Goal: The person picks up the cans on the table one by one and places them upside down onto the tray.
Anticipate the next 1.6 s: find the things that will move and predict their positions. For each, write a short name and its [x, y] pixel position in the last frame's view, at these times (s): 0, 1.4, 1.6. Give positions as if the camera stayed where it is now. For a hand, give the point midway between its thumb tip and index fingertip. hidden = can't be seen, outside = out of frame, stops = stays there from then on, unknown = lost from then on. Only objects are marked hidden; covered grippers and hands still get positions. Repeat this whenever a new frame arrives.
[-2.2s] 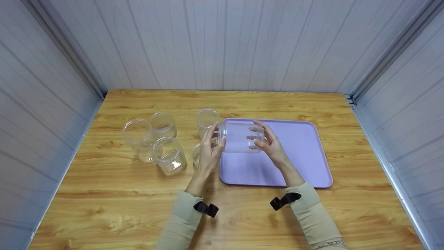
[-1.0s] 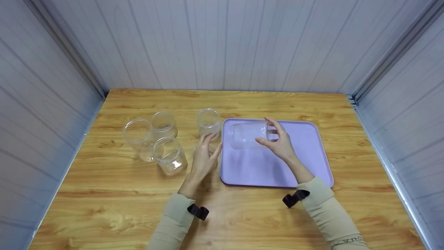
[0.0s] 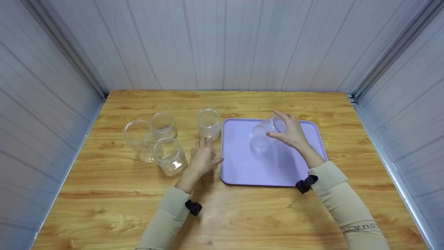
tall clear plastic can: [268, 132] [299, 128] [302, 128]
left hand: [215, 147] [212, 156] [212, 155]
right hand: [267, 121] [296, 114] [298, 114]

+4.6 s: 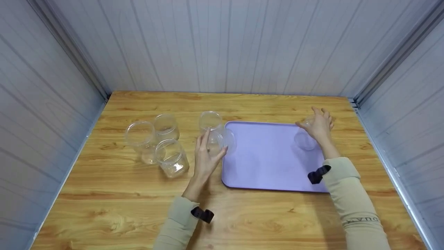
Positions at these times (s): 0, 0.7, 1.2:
short clear plastic can: [221, 141] [227, 142] [232, 143]
right hand: [303, 114] [291, 118] [281, 126]

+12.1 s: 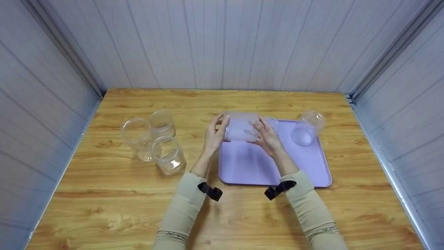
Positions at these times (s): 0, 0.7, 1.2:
left hand: [224, 114] [219, 118] [213, 125]

